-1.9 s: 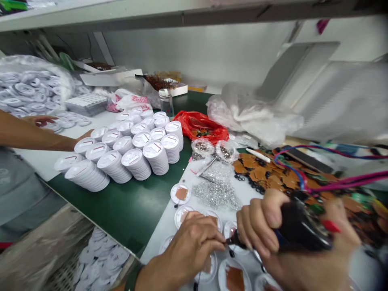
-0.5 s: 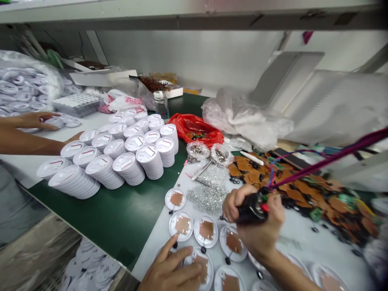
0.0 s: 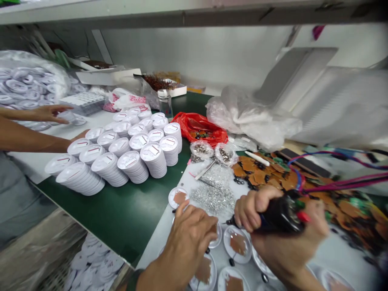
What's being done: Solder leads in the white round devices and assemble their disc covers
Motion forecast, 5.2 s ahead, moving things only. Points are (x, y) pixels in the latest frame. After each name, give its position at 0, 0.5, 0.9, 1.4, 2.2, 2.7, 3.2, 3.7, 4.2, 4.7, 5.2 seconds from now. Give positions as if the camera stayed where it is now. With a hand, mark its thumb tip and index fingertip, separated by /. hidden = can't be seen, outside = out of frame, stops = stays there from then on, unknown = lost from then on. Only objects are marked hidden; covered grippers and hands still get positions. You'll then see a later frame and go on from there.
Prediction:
black corded electric screwdriver: (276, 216) (293, 231) (240, 248) (221, 252) (260, 206) (322, 242) outside outside (343, 269) (283, 214) (340, 262)
left hand: (215, 229)/(222, 225) (223, 237)/(222, 247) (201, 280)/(204, 279) (203, 283)/(208, 280) (207, 275)/(206, 276) (235, 244)/(231, 246) (252, 288)/(248, 281) outside outside (225, 253)/(231, 250) (234, 248)/(236, 256)
right hand: (320, 194)/(268, 213) (347, 199)/(292, 232) (257, 224)/(223, 252) (228, 228)/(205, 267) (280, 189)/(250, 203) outside/(309, 244) outside (323, 278)/outside outside/(307, 264) (323, 197)/(274, 212) outside/(325, 262)

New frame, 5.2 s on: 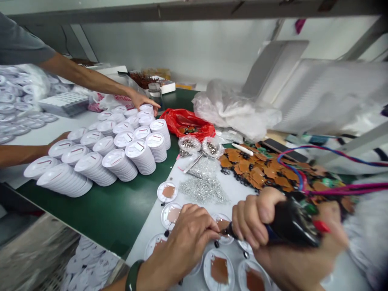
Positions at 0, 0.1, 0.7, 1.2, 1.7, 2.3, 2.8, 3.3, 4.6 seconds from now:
black corded electric screwdriver: (285, 224) (291, 226) (267, 270) (258, 280) (235, 191) (274, 209) (334, 246) (347, 256) (287, 267)
left hand: (217, 231)/(218, 238) (218, 237)/(221, 244) (220, 274)/(216, 284) (219, 275)/(216, 281) (217, 271)/(216, 265) (220, 226)/(218, 226) (229, 244)/(228, 250) (227, 245)/(228, 253) (228, 277)/(217, 257)
right hand: (340, 195)/(274, 226) (344, 192)/(283, 227) (293, 255)/(248, 276) (284, 279)/outside (251, 173)/(227, 187) (320, 186)/(266, 209) outside/(329, 244) outside/(349, 259) (319, 245)/(265, 268)

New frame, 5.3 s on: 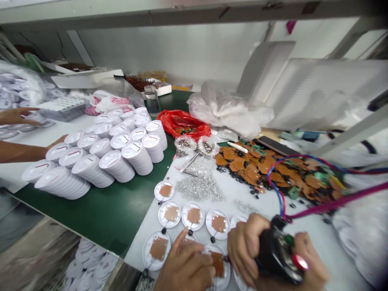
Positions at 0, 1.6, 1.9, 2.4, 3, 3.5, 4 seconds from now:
black corded electric screwdriver: (278, 255) (242, 186) (270, 196) (370, 251) outside outside (328, 273)
right hand: (302, 236)/(255, 257) (260, 169)/(238, 183) (307, 176)/(260, 196) outside/(361, 252) unknown

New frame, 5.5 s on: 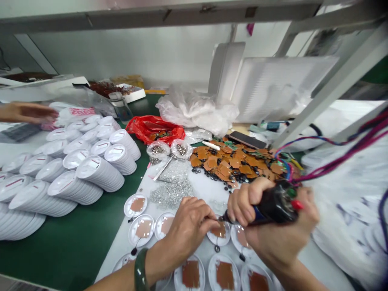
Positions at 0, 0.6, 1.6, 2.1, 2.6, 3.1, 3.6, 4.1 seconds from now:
black corded electric screwdriver: (272, 205) (295, 277) (283, 237) (244, 202) (284, 230) (264, 251) (278, 264) (304, 276)
left hand: (220, 221)/(215, 225) (227, 282)/(227, 284) (228, 281)/(226, 282) (209, 244)/(213, 244) (222, 242)/(216, 245) (227, 278)/(224, 282) (231, 290)/(220, 285) (237, 277)/(224, 279)
right hand: (307, 181)/(261, 206) (313, 247)/(272, 280) (320, 222)/(262, 242) (268, 183)/(233, 201) (331, 195)/(273, 231) (281, 224)/(248, 252) (294, 238)/(256, 265) (333, 245)/(280, 281)

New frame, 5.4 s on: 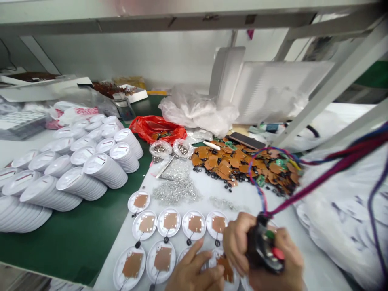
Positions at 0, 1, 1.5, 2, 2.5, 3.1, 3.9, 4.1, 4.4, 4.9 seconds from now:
black corded electric screwdriver: (263, 247) (277, 207) (372, 278) (345, 280) (333, 276) (313, 205) (379, 232) (383, 269) outside outside
left hand: (222, 274)/(220, 282) (221, 220)/(218, 224) (265, 278)/(263, 278) (265, 284)/(260, 287) (258, 280)/(255, 287) (255, 255)/(255, 261) (265, 239)/(259, 247) (271, 262)/(266, 265) (263, 288)/(259, 290) (262, 286)/(260, 290)
right hand: (280, 225)/(242, 251) (324, 189)/(264, 209) outside/(339, 272) (367, 259)/(316, 276) (354, 253)/(313, 280) (354, 193)/(299, 201) outside/(366, 235) outside/(359, 271) (364, 266)/outside (343, 278)/outside

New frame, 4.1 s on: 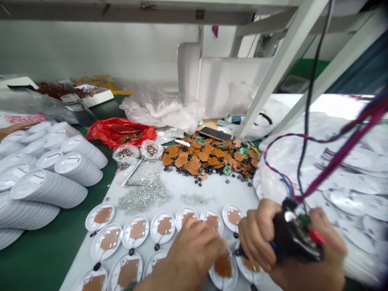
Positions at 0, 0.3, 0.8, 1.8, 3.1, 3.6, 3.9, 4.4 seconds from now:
black corded electric screwdriver: (292, 236) (276, 263) (261, 268) (234, 189) (248, 239) (254, 250) (264, 193) (248, 189)
left hand: (227, 248)/(226, 251) (225, 274)/(224, 277) (226, 272)/(226, 276) (199, 217)/(206, 215) (222, 270)/(222, 277) (217, 266)/(220, 263) unknown
right hand: (318, 205)/(277, 243) (287, 234)/(254, 268) (273, 250)/(246, 286) (253, 172)/(226, 188) (258, 217)/(230, 246) (272, 231)/(239, 253) (296, 176)/(254, 191) (267, 171)/(238, 187)

